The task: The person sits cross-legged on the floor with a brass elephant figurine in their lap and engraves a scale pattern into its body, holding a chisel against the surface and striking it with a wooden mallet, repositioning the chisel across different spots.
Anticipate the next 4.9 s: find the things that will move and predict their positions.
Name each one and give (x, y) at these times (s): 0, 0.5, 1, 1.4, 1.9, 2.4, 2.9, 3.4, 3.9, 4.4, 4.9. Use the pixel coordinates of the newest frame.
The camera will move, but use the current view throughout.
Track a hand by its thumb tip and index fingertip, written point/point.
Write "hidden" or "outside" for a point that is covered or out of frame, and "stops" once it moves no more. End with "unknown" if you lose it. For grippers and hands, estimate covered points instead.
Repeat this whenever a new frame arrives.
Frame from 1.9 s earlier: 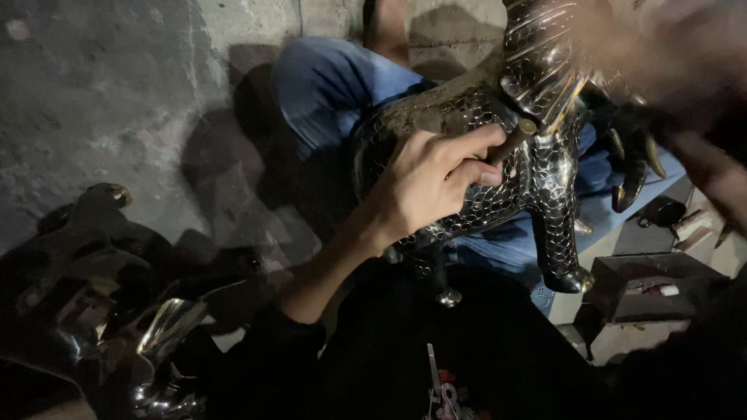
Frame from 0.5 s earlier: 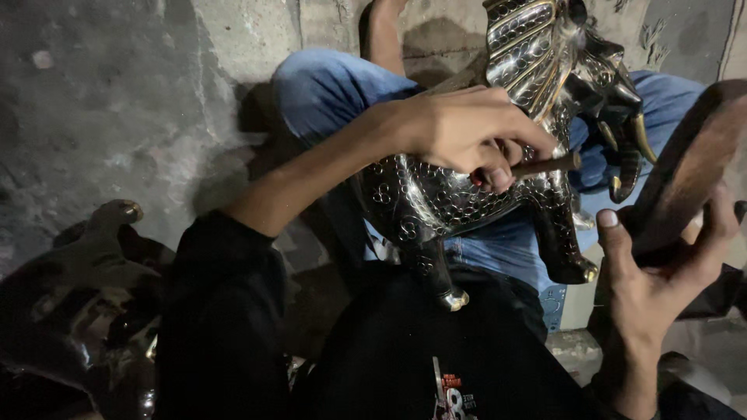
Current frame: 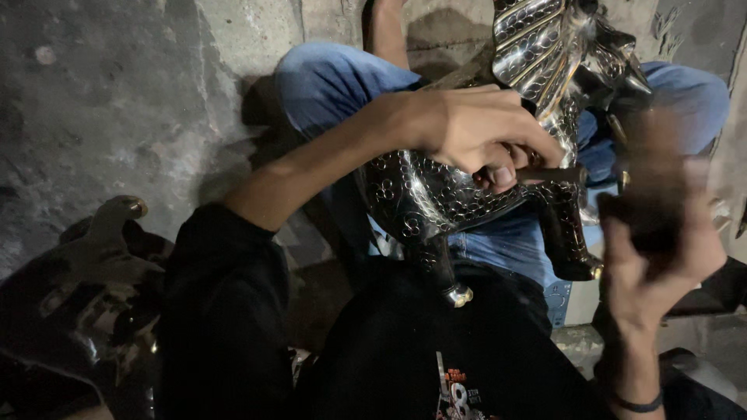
metal chisel: (542, 176) (493, 102) (444, 150) (435, 162) (435, 163) (454, 152) (473, 141) (515, 143) (538, 174) (536, 190) (533, 200)
flat wooden mallet: (654, 181) (653, 148) (728, 143) (714, 82) (474, 60) (466, 138) (523, 86) (703, 97) (615, 186) (653, 221) (605, 204)
left hand: (505, 169)/(544, 169) (493, 120)/(505, 102) (462, 160)/(455, 155) (457, 165)/(453, 164) (452, 169)/(454, 164) (453, 168)/(458, 162) (464, 156)/(472, 152) (493, 154)/(512, 130) (512, 173)/(546, 159) (504, 180)/(551, 173) (508, 187)/(543, 196)
right hand: (613, 211)/(667, 163) (612, 197)/(678, 144) (681, 167)/(709, 126) (644, 132)/(655, 82) (581, 52)/(567, 41) (545, 116)/(440, 97) (619, 101)/(558, 50) (652, 187)/(652, 113) (597, 246)/(694, 211) (586, 256)/(717, 251) (549, 249)/(634, 220)

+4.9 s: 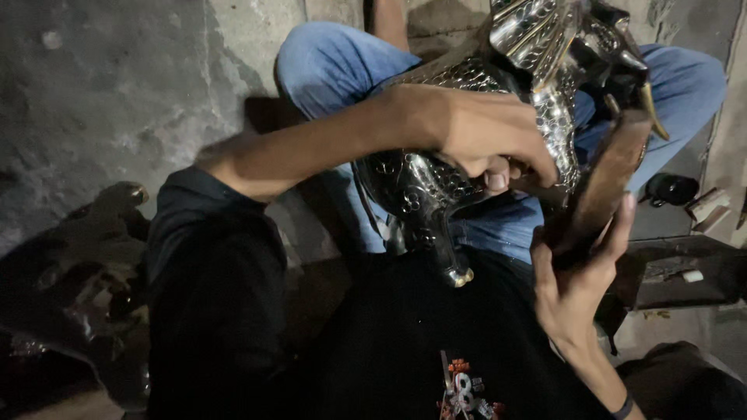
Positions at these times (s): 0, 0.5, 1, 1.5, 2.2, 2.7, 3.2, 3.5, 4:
metal chisel: (532, 187) (543, 169) (530, 152) (543, 140) (541, 168) (493, 96) (478, 108) (480, 110) (486, 123)
flat wooden mallet: (603, 189) (679, 172) (700, 184) (692, 189) (640, 189) (694, 143) (690, 72) (690, 62) (566, 88)
left hand: (507, 174)/(542, 182) (514, 166)/(534, 171) (505, 154)/(537, 144) (509, 159)/(560, 130) (512, 164)/(538, 166) (496, 122)/(506, 86) (478, 132)/(471, 114) (478, 133)/(472, 117) (478, 130)/(482, 108)
right hand: (548, 237)/(633, 204) (595, 227)/(692, 187) (615, 217)/(709, 179) (619, 212)/(682, 181) (579, 222)/(654, 181) (609, 194)/(707, 156) (615, 124)/(667, 48) (600, 112)/(613, 26) (601, 123)/(591, 32)

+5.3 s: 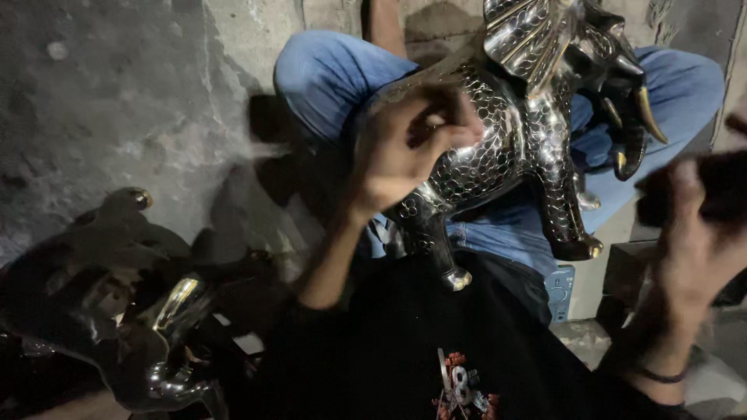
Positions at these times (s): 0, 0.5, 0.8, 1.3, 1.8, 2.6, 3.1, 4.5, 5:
metal chisel: (460, 113) (448, 139) (449, 140) (448, 143) (437, 151) (447, 153) (463, 149) (531, 169) (444, 129)
flat wooden mallet: (710, 187) (651, 55) (483, 95) (464, 95) (683, 42) (460, 76) (499, 111) (685, 194) (698, 171)
left hand: (470, 125)/(477, 116) (451, 146)/(460, 142) (449, 146)/(459, 147) (450, 148)/(457, 146) (457, 157)/(454, 154) (451, 159)/(461, 162) (462, 152)/(468, 155) (503, 168)/(536, 155) (465, 137)/(473, 143)
right hand: (670, 190)/(706, 152) (644, 111)/(623, 68) (596, 98)/(578, 62) (575, 87)/(488, 38) (606, 93)/(618, 67) (595, 109)/(516, 70) (597, 108)/(550, 40) (617, 182)/(685, 150) (641, 177)/(695, 145)

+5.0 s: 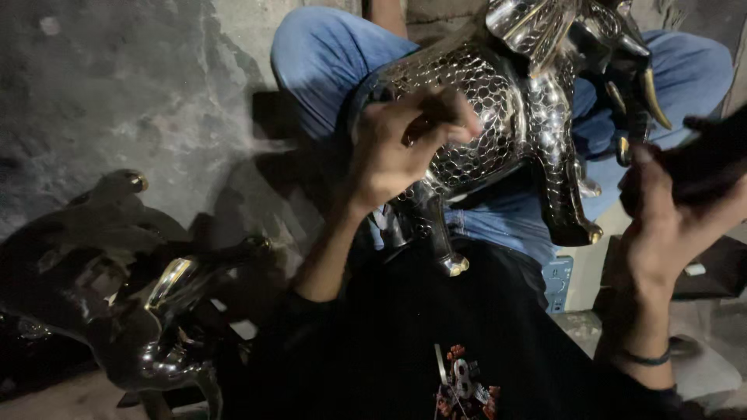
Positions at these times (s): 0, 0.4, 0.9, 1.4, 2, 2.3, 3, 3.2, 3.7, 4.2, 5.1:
metal chisel: (444, 113) (455, 133) (453, 132) (465, 134) (475, 140) (484, 133) (451, 141) (453, 139) hidden hidden (436, 158)
flat wooden mallet: (700, 161) (696, 81) (561, 35) (513, 93) (524, 106) (546, 85) (568, 61) (622, 49) (486, 124) (480, 130) (519, 62)
left hand: (465, 121)/(473, 128) (456, 139)/(462, 135) (454, 139)/(459, 144) (458, 138)/(464, 139) (461, 141)/(467, 140) (459, 144)/(470, 140) (455, 146)/(461, 146) (455, 144)/(461, 149) (445, 149)/(457, 151) (436, 155)/(443, 148) (451, 154)/(453, 139)
right hand: (642, 167)/(698, 134) (635, 121)/(677, 72) (649, 98)/(699, 12) (596, 121)/(563, 28) (618, 151)/(584, 67) (610, 164)/(570, 75) (603, 125)/(616, 35) (602, 119)/(615, 26) (601, 98)/(512, 77) (595, 129)/(536, 69) (554, 127)/(566, 40)

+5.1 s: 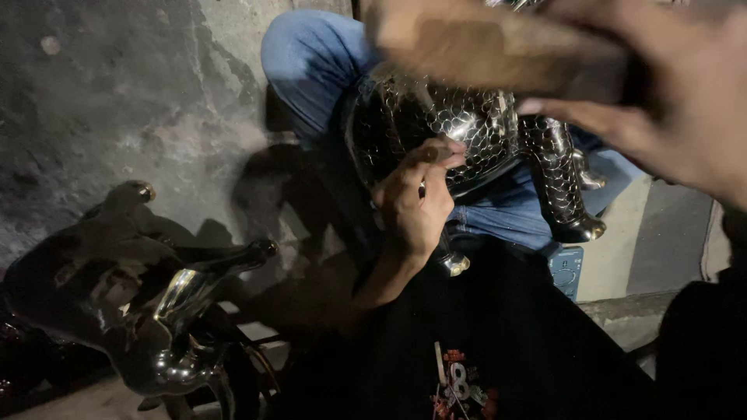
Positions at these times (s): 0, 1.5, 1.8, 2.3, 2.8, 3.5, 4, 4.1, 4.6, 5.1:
metal chisel: (434, 155) hidden hidden hidden hidden hidden (407, 144) (417, 144) (433, 145) (391, 137)
flat wooden mallet: (514, 52) (441, 137) (449, 128) (447, 137) (443, 126) (425, 126) (641, 50) (639, 54) (537, 57) (451, 128)
left hand: (450, 150)/(450, 135) (437, 150)/(438, 148) (406, 162)/(406, 160) (377, 171)/(374, 168) (369, 172)/(367, 168) (381, 160)/(380, 153) (424, 148)/(427, 146) (425, 149)/(433, 147) (438, 146)/(447, 143) (414, 155)/(418, 161)
right hand: (553, 118)/(561, 27) (541, 102)/(448, 74) (547, 96)/(446, 79) (539, 101)/(438, 77) (560, 91)/(443, 79) (545, 111)/(455, 93) (585, 103)/(658, 10) (587, 106)/(659, 19) (598, 122)/(596, 25) (590, 118)/(503, 69)

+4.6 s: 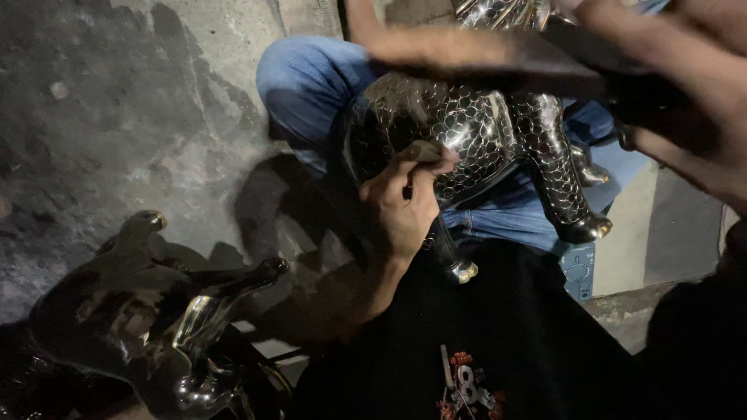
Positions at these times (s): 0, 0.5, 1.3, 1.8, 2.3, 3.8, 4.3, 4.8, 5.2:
metal chisel: (431, 154) (389, 150) (323, 142) (319, 151) (314, 135) (418, 85) (419, 111) (436, 112) (446, 94)
flat wooden mallet: (525, 61) (447, 137) (726, 136) (735, 131) (741, 117) (728, 20) outside (460, 91) (489, 54)
left hand: (436, 154)/(444, 151) (413, 165)/(418, 170) (348, 147)/(331, 137) (341, 153)/(322, 142) (336, 137)/(319, 129) (449, 98)/(431, 85) (449, 119)/(435, 114) (456, 119)/(444, 114) (462, 113)/(450, 114)
right hand: (593, 119)/(581, 25) (585, 116)/(492, 76) (726, 101)/(721, 135) (713, 101)/(712, 132) (701, 101)/(715, 111) (671, 68)/(673, 69) (591, 53)/(578, 46) (520, 57)/(491, 66) (575, 52)/(521, 59)

